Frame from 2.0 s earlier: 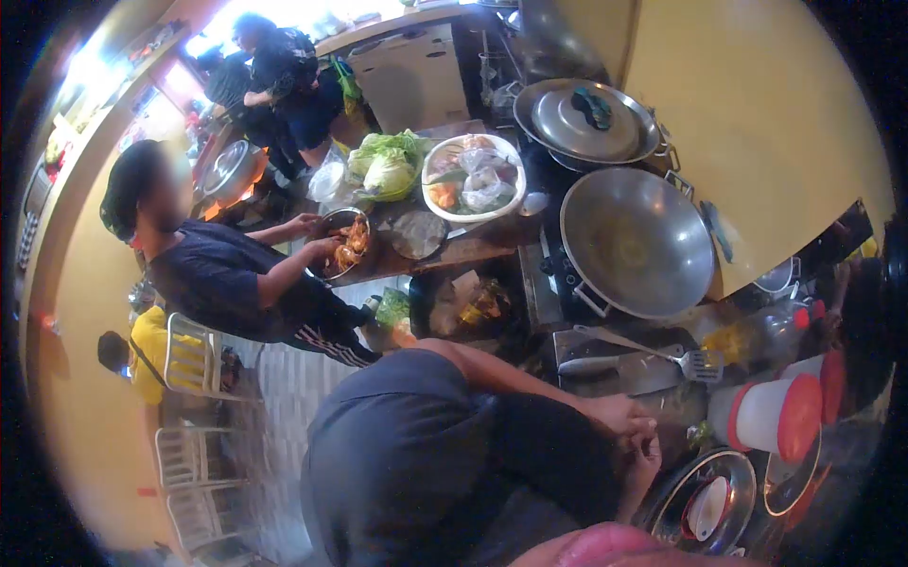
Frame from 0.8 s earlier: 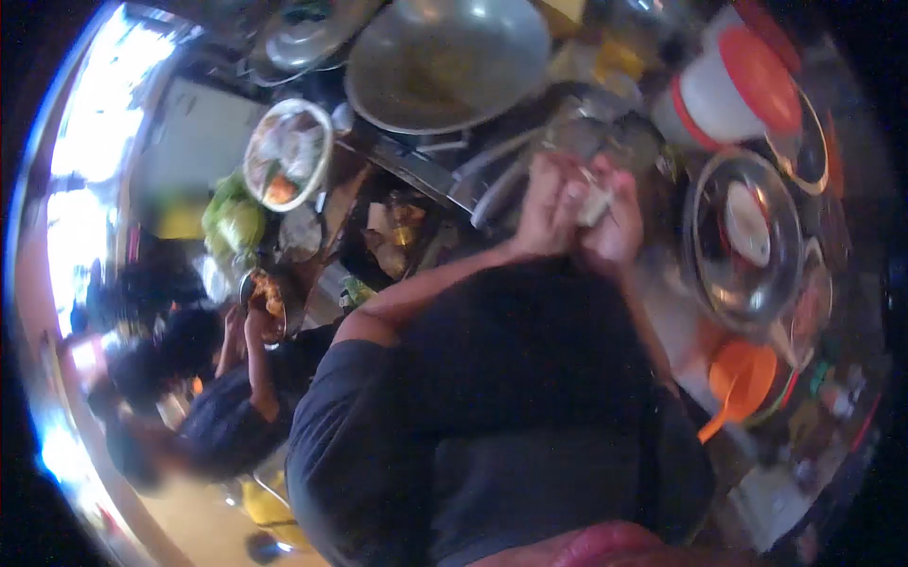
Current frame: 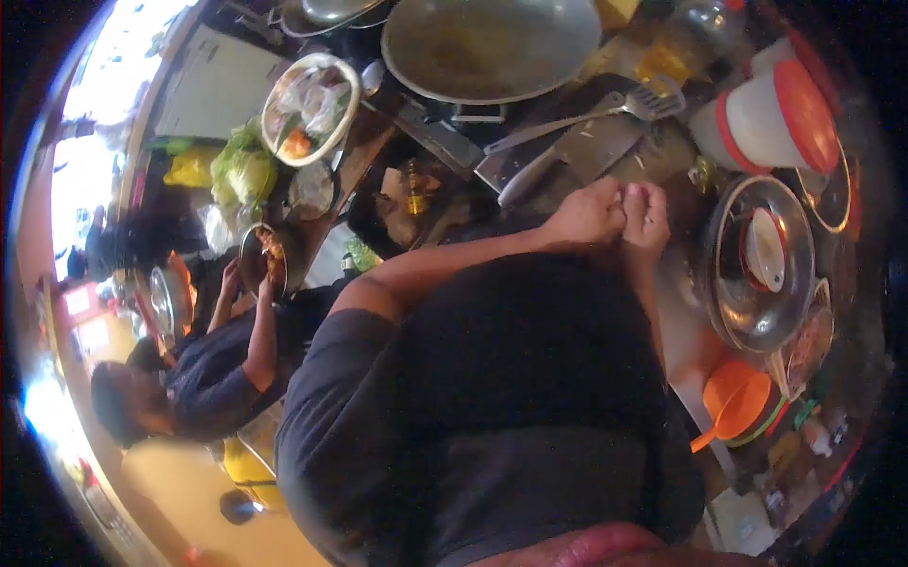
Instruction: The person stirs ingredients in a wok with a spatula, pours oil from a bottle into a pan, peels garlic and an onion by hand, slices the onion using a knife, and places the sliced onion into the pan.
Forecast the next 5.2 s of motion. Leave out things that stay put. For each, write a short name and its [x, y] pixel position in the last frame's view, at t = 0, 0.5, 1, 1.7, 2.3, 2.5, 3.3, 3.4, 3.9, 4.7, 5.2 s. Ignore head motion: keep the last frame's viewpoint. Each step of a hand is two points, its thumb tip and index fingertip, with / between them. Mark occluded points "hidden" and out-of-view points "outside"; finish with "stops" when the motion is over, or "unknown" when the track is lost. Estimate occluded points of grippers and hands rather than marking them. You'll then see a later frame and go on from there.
left hand: [618, 204]/[613, 194] [619, 192]/[630, 186] [622, 196]/[636, 195] [611, 183]/[619, 166] [622, 216]/[624, 183] [630, 217]/[625, 188] [626, 226]/[629, 187] [625, 224]/[628, 189] [613, 199]/[613, 170] [621, 200]/[621, 172] [622, 212]/[621, 175]
right hand: [628, 187]/[631, 185] [657, 176]/[643, 178] [667, 186]/[644, 186] [622, 208]/[637, 181] [647, 205]/[649, 190] [647, 208]/[649, 196] [640, 203]/[643, 201] [638, 205]/[644, 200] [624, 221]/[628, 211] [638, 199]/[641, 191] [641, 198]/[644, 196]

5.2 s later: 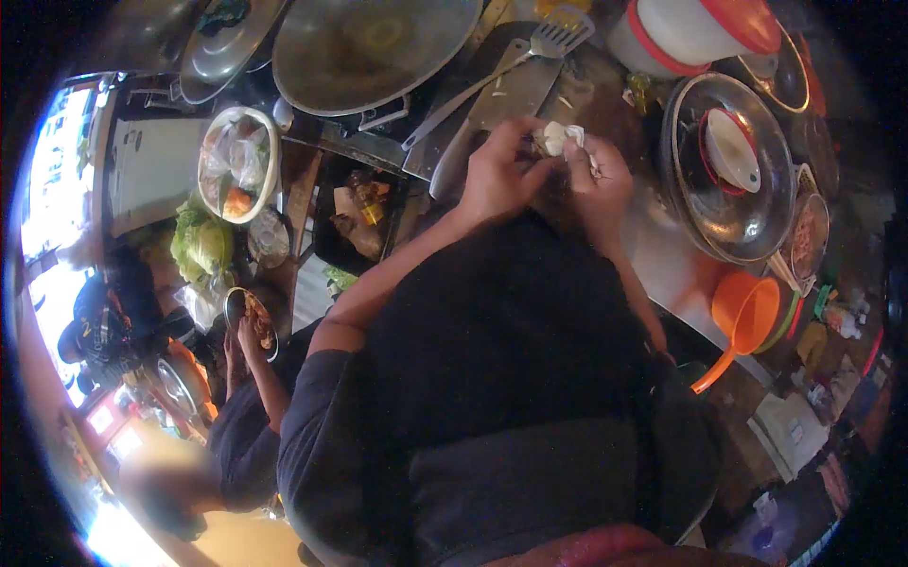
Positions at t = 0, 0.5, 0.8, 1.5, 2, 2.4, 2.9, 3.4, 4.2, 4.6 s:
white garlic: [556, 139] [560, 138] [559, 142] [532, 206] [543, 180] [588, 184] [543, 197] [537, 166] stops
red onion: hidden hidden hidden [577, 162] [577, 162] [577, 162] [577, 162] [577, 162] [572, 175] [600, 170]
left hand: [553, 164]/[538, 126] [548, 161]/[540, 125] [554, 162]/[546, 124] [547, 216]/[542, 191] [543, 177]/[548, 163] [545, 188]/[561, 165] [334, 216]/[339, 205] [304, 226]/[314, 212] [241, 173]/[235, 162] [402, 185]/[403, 168]
right hand: [570, 142]/[573, 138] [573, 149]/[578, 142] [591, 135]/[591, 131] [581, 191]/[570, 193] [595, 168]/[587, 169] [582, 164]/[568, 165] [501, 230]/[483, 193] [313, 235]/[293, 196] [555, 194]/[575, 176] [577, 175]/[603, 156]

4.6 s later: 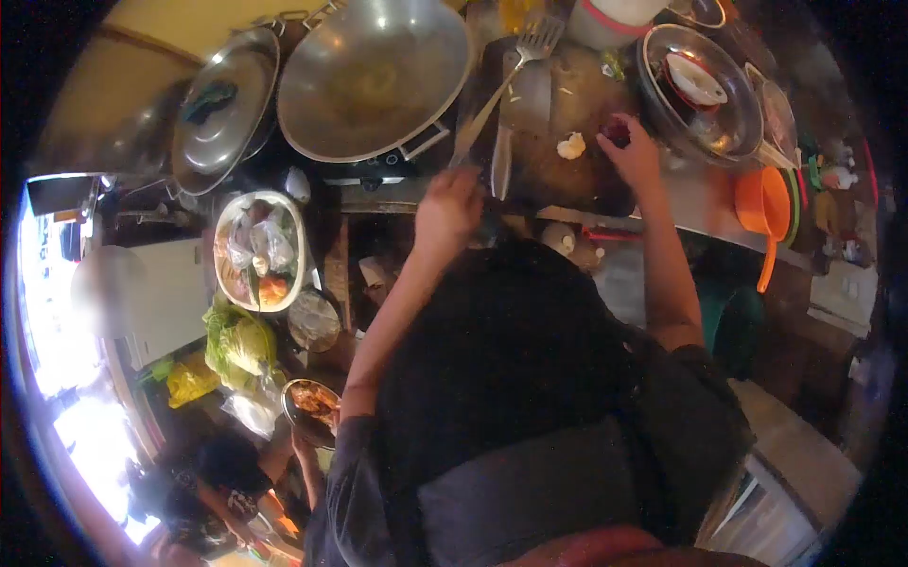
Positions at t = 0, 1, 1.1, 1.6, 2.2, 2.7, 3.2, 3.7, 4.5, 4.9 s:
red onion: [616, 133] [607, 116] [606, 111] [610, 114] [612, 120] [613, 118] [612, 109] [627, 140] [586, 148] [586, 148]
long kitchen knife: hidden hidden hidden hidden hidden [291, 347] [368, 266] [578, 101] [569, 162] [580, 161]
left hand: [475, 188]/[472, 172] [522, 136]/[487, 118] [511, 143]/[486, 128] [322, 311]/[316, 312] [292, 331]/[294, 335] [318, 340]/[311, 343] [430, 292]/[434, 296] [600, 138]/[586, 135] [561, 238]/[554, 195] [569, 239]/[566, 195]
right hand: [603, 141]/[615, 119] [594, 123]/[599, 103] [595, 120]/[599, 100] [593, 113]/[603, 99] [594, 113]/[604, 97] [600, 113]/[612, 99] [627, 99]/[614, 97] [634, 142]/[634, 129] [596, 146]/[598, 137] [591, 150]/[595, 142]

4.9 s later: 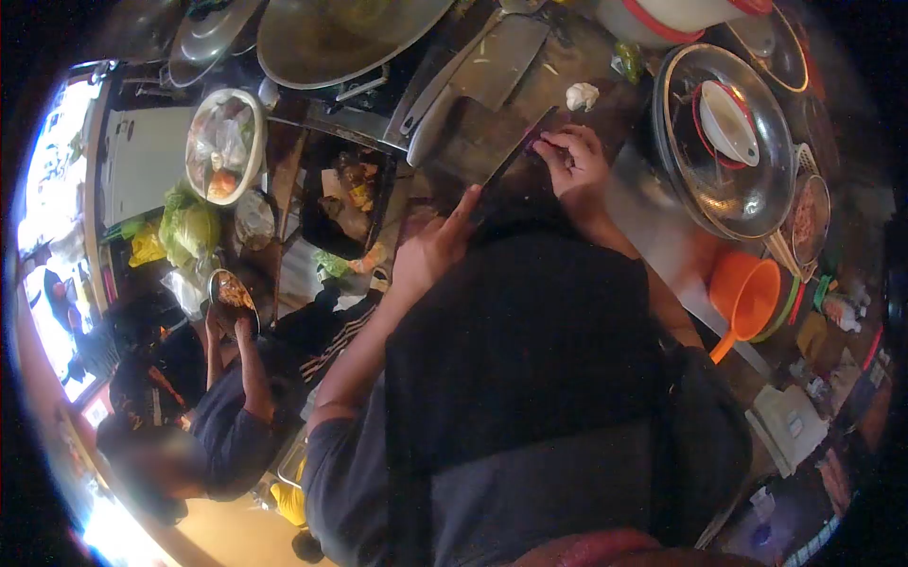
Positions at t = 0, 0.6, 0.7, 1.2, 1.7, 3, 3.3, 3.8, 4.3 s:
red onion: [539, 140] [535, 136] [536, 135] [534, 132] [543, 151] [584, 102] [548, 144] [533, 146] [538, 148]
long kitchen knife: [514, 153] [524, 139] [523, 141] [505, 165] [501, 168] [438, 104] [459, 157] [486, 166] [503, 157]
left hand: [468, 234]/[473, 187] [489, 217]/[497, 162] [487, 222]/[494, 168] [460, 250]/[464, 205] [443, 251]/[462, 202] [424, 191]/[411, 171] [430, 216]/[427, 181] [444, 240]/[449, 198] [457, 232]/[475, 179]
right hand: [539, 144]/[549, 138] [535, 141]/[545, 135] [536, 141]/[546, 136] [539, 141]/[552, 132] [527, 161]/[551, 141] [568, 102]/[584, 78] [537, 154]/[545, 130] [528, 140]/[546, 139] [535, 138]/[550, 141]

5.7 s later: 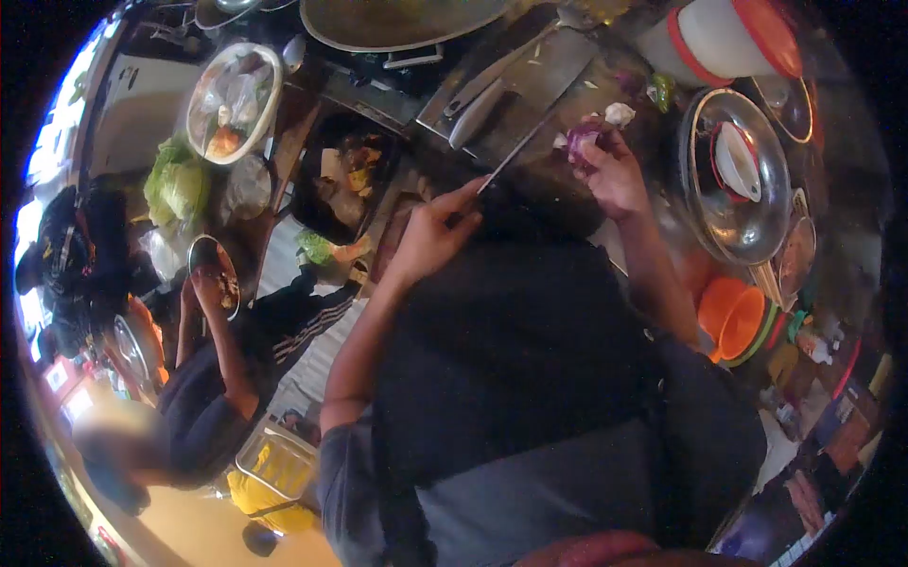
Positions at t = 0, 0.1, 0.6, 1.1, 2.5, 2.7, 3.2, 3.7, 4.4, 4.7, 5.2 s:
long kitchen knife: [522, 145] [531, 158] [606, 133] [574, 96] [598, 116] [581, 113] [579, 116] [612, 104] [571, 85] [562, 90] [611, 121]
left hand: [484, 220]/[487, 177] [503, 214]/[502, 167] [557, 182]/[555, 140] [542, 153]/[551, 137] [561, 167]/[566, 142] [556, 162]/[562, 139] [559, 159]/[559, 135] [564, 160]/[561, 128] [544, 143]/[551, 123] [541, 144]/[540, 118] [571, 174]/[565, 130]
right hand: [588, 145]/[586, 120] [581, 146]/[578, 120] [572, 155]/[566, 134] [583, 152]/[572, 128] [583, 153]/[571, 127] [586, 152]/[575, 123] [576, 141]/[566, 114] [587, 137]/[579, 113] [586, 139]/[581, 104] [596, 137]/[589, 100] [586, 149]/[580, 124]

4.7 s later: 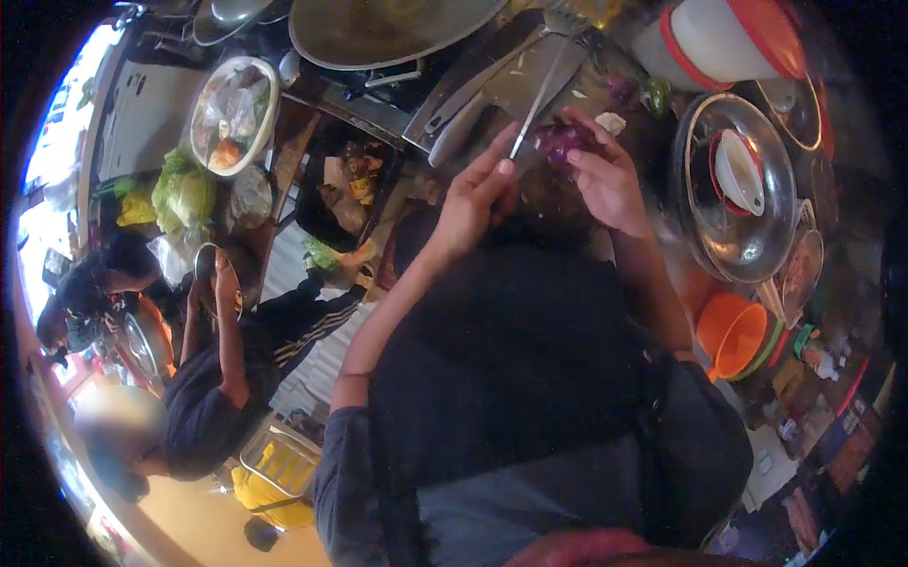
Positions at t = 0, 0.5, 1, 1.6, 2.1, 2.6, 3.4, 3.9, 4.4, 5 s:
red onion: [565, 145] [563, 147] [562, 150] [555, 145] [551, 153] [572, 147] [566, 164] [563, 163] [575, 171] [592, 155]
long kitchen knife: [536, 105] [590, 135] [575, 135] [537, 128] [539, 138] [540, 147] [539, 163] [533, 167] [521, 171] [512, 145]
left hand: [512, 164]/[515, 134] [546, 193]/[541, 147] [536, 189]/[535, 151] [520, 174]/[526, 154] [517, 179]/[521, 176] [521, 173]/[519, 147] [469, 228]/[503, 184] [474, 236]/[503, 191] [457, 238]/[480, 197] [470, 226]/[469, 178]
right hand: [573, 154]/[567, 113] [566, 165]/[559, 139] [564, 159]/[555, 136] [570, 157]/[558, 128] [573, 157]/[558, 132] [576, 153]/[564, 126] [569, 164]/[579, 155] [565, 163]/[580, 154] [558, 178]/[571, 159] [589, 167]/[595, 143]

